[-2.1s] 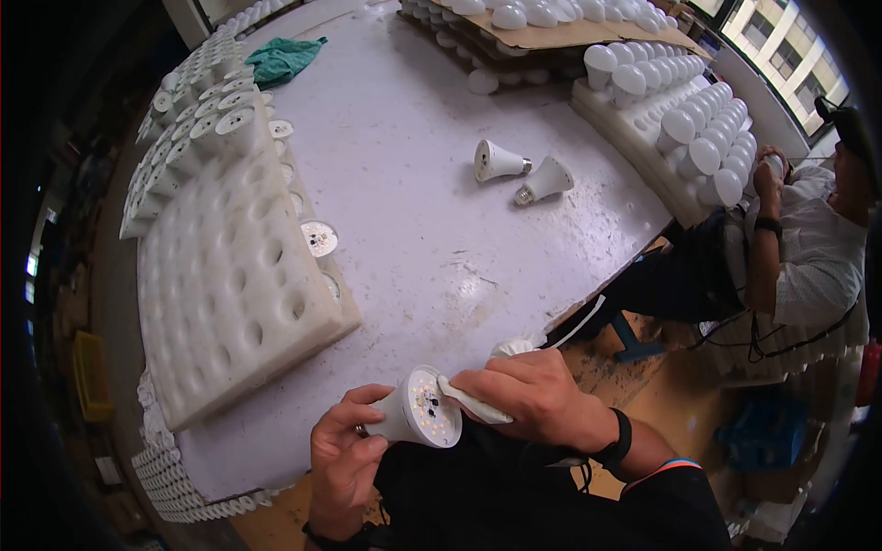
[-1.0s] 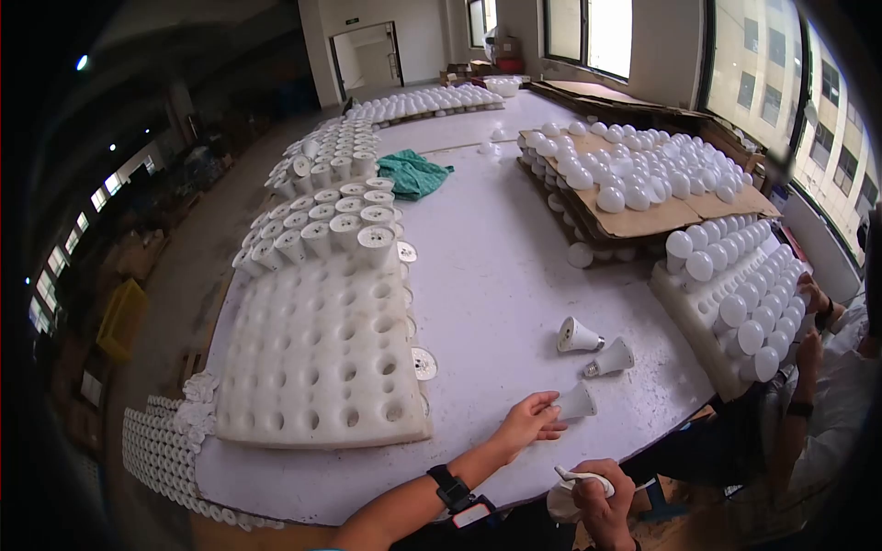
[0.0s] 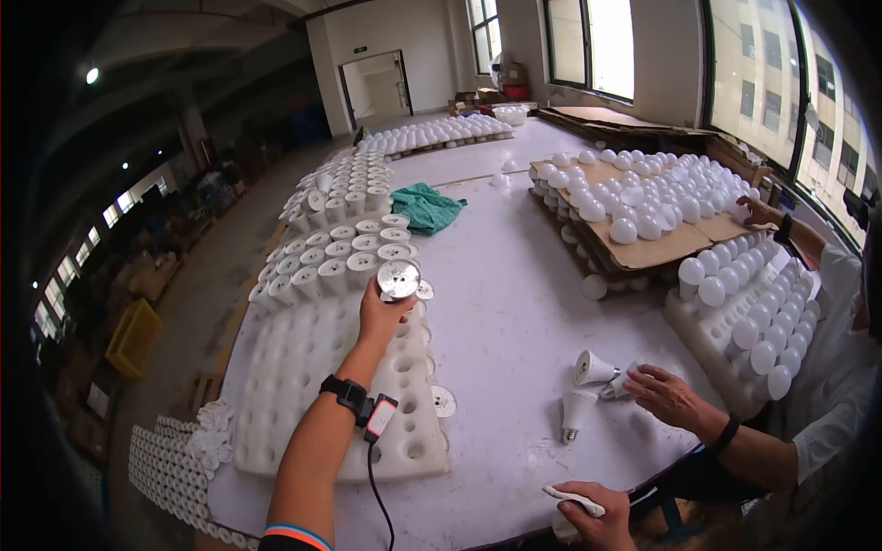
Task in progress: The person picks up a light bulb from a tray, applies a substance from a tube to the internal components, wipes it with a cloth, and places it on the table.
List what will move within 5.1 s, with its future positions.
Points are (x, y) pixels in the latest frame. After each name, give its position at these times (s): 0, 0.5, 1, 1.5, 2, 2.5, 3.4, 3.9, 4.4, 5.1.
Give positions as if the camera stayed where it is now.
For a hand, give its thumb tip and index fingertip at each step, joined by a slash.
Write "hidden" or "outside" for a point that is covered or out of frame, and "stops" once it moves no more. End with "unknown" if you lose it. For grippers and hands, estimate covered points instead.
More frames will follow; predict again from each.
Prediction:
white glue tube: (580, 503) (576, 528) (543, 550) (542, 547) (547, 542) (547, 548) (615, 510) (577, 496) (560, 493) (554, 517)
white LED bulb without dome: (397, 282) (430, 470) outside outside (497, 539) (491, 539) (598, 435) (603, 428) stops
white LED bulb without dome: (309, 282) (309, 282) (309, 282) (309, 282) (309, 282) (309, 282) (309, 282) (309, 282) (307, 282) (364, 434)
left hand: (413, 300)/(395, 282) (447, 508)/(439, 461) (458, 528)/(495, 541) (467, 525)/(500, 542) (462, 538)/(481, 519) (462, 550)/(457, 525) (582, 447)/(579, 430) (382, 413)/(398, 411) (323, 288)/(314, 282) (327, 421)/(373, 432)
right hand: (568, 498)/(564, 486) (554, 526)/(556, 510) (531, 549)/(536, 527) (535, 546)/(535, 524) (544, 544)/(545, 525) (532, 547)/(545, 536) (608, 506)/(602, 507) (562, 499)/(561, 485) (546, 489)/(544, 477) (535, 516)/(538, 496)

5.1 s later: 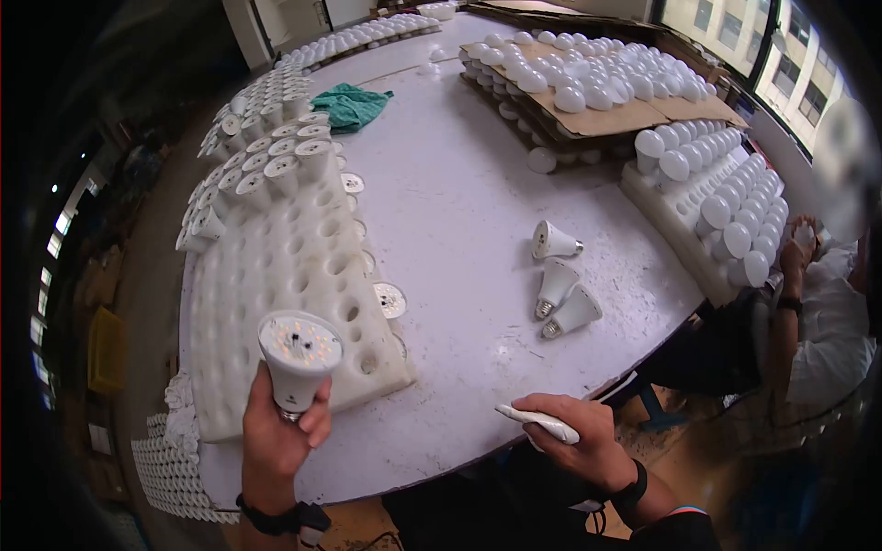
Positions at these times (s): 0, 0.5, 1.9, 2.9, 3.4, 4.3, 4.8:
white glue tube: (546, 424) (542, 457) (540, 457) (624, 399) (596, 403) (520, 408) (526, 390)
white LED bulb without dome: (298, 360) (485, 465) (485, 456) (571, 314) (560, 267) stops
left hand: (256, 355)/(310, 354) (440, 442)/(482, 454) (444, 484)/(455, 464) (550, 310)/(556, 314) (506, 323)/(512, 312) (256, 266)/(257, 255) (195, 233)/(199, 236)
right hand: (523, 426)/(521, 400) (532, 455)/(528, 428) (528, 455)/(534, 440) (625, 396)/(609, 396) (583, 405)/(574, 397) (501, 409)/(495, 404) (513, 387)/(501, 376)

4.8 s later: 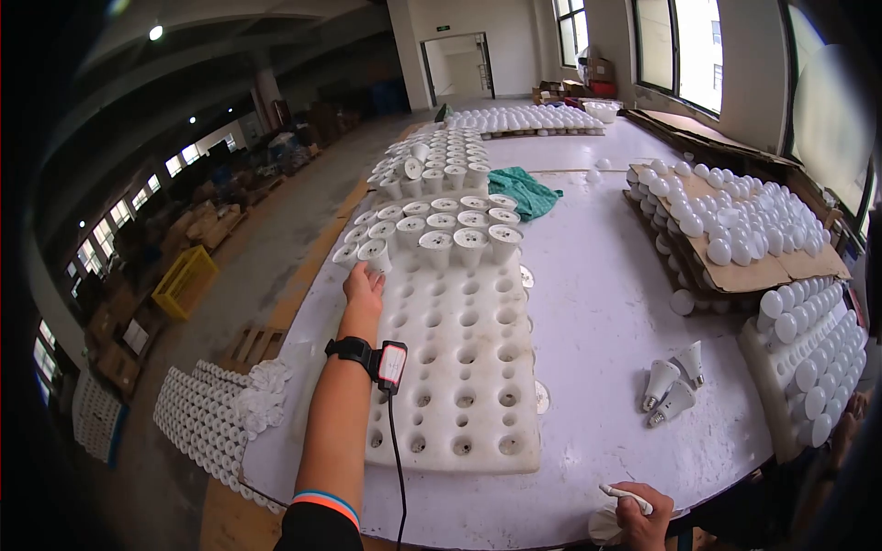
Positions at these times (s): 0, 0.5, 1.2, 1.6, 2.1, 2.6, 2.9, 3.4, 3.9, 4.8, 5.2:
white glue tube: (631, 499) (628, 491) (639, 535) (620, 550) (616, 550) outside outside outside (676, 530) (636, 518) (618, 512)
white LED bulb without dome: (375, 256) (367, 248) (543, 512) (565, 550) outside (578, 549) (585, 543) (580, 546) (626, 480) (687, 418) (687, 418)
left hand: (364, 259)/(364, 262) (388, 249)/(376, 249) (510, 492)/(551, 512) (537, 527)/(564, 537) (547, 528)/(565, 540) (547, 543)/(564, 529) outside/(564, 531) outside (604, 479)/(610, 473) (430, 368)/(426, 344) (433, 321)/(409, 286)
right hand: (623, 494)/(616, 484) (617, 489)/(613, 479) (628, 531)/(635, 515) (609, 549)/(623, 529) (609, 549)/(618, 529) outside/(620, 532) (608, 550)/(618, 536) outside/(614, 547) (669, 528)/(666, 515) (627, 513)/(623, 506) (607, 506)/(602, 498)

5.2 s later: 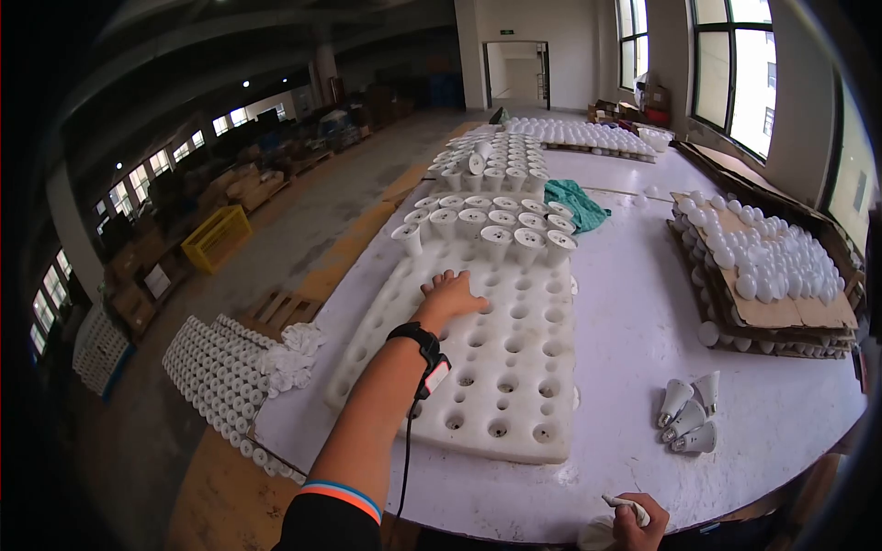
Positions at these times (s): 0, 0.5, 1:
white glue tube: (631, 510) (643, 494) (640, 506)
left hand: (485, 309)/(465, 273) (484, 312)/(480, 266) (478, 305)/(478, 252)
right hand: (623, 502)/(618, 495) (634, 489)/(629, 483) (635, 501)/(629, 494)

